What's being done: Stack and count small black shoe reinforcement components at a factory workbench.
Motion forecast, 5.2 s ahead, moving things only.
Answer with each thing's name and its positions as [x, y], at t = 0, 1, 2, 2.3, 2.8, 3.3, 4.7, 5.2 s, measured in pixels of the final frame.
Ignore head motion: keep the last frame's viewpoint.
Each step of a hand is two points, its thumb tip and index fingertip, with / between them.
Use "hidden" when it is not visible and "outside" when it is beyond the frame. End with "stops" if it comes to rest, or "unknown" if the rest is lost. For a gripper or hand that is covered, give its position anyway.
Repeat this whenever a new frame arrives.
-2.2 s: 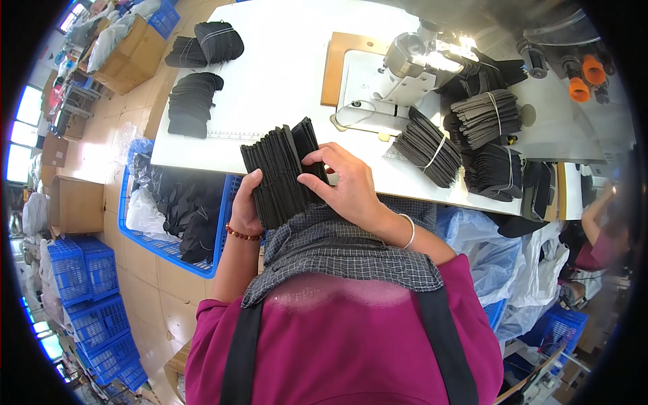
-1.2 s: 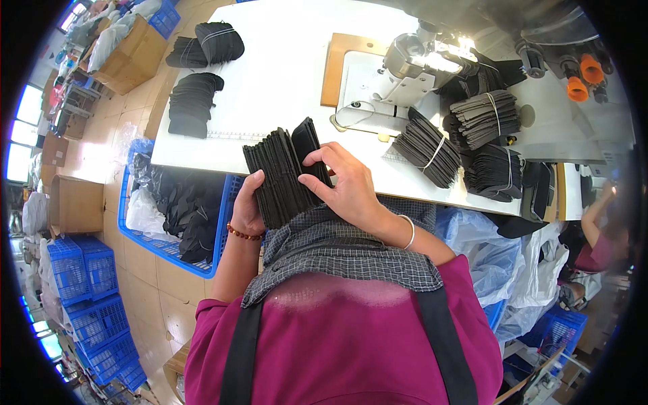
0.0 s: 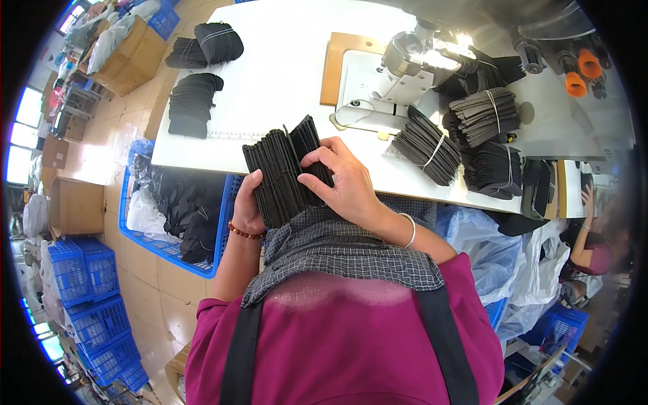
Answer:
stack of black shoe reinforcement pieces: [272, 181] [273, 181] [271, 181] [271, 180] [273, 180] [273, 180] [250, 168] [265, 166]
smaller stack of black shoe reinforcement pieces: [308, 148] [307, 147] [307, 149] [307, 148] [307, 149] [308, 150] [287, 104] [308, 107]
left hand: [251, 171]/[280, 159] [254, 173]/[282, 160] [248, 172]/[280, 158] [248, 170]/[279, 158] [251, 172]/[280, 158] [252, 171]/[281, 158] [223, 160]/[251, 145] [243, 169]/[258, 142]
right hand: [304, 176]/[309, 164] [309, 175]/[310, 165] [309, 177]/[309, 169] [308, 177]/[309, 168] [305, 181]/[309, 168] [306, 182]/[309, 170] [298, 114]/[285, 90] [271, 202]/[276, 142]

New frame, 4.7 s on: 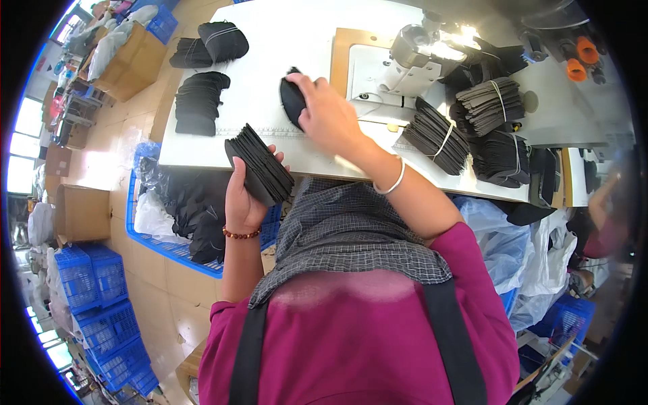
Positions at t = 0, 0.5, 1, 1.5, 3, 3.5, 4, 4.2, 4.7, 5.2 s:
stack of black shoe reinforcement pieces: [260, 165] [275, 162] [286, 176] [290, 173] [291, 169] stops
smaller stack of black shoe reinforcement pieces: [296, 99] [317, 102] stops
left hand: [232, 158]/[260, 142] [254, 165]/[267, 138] [292, 177]/[292, 152] [292, 170]/[294, 157] [292, 170]/[294, 155] [293, 170]/[296, 156] [294, 171]/[296, 156] [292, 170]/[296, 155] stops
right hand: [306, 110]/[292, 86] [283, 197]/[286, 137] [307, 186]/[300, 165] [321, 163]/[311, 152] [320, 174]/[308, 154] [317, 175]/[309, 157] [310, 185]/[307, 166] [314, 180]/[306, 164] [312, 186]/[308, 170] [311, 191]/[310, 173]

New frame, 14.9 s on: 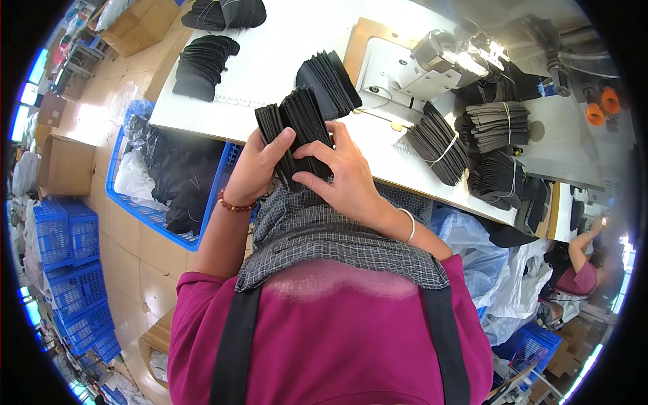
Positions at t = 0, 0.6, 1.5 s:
right hand: [296, 177]/[301, 155] [308, 167]/[302, 153] [308, 167]/[308, 155]

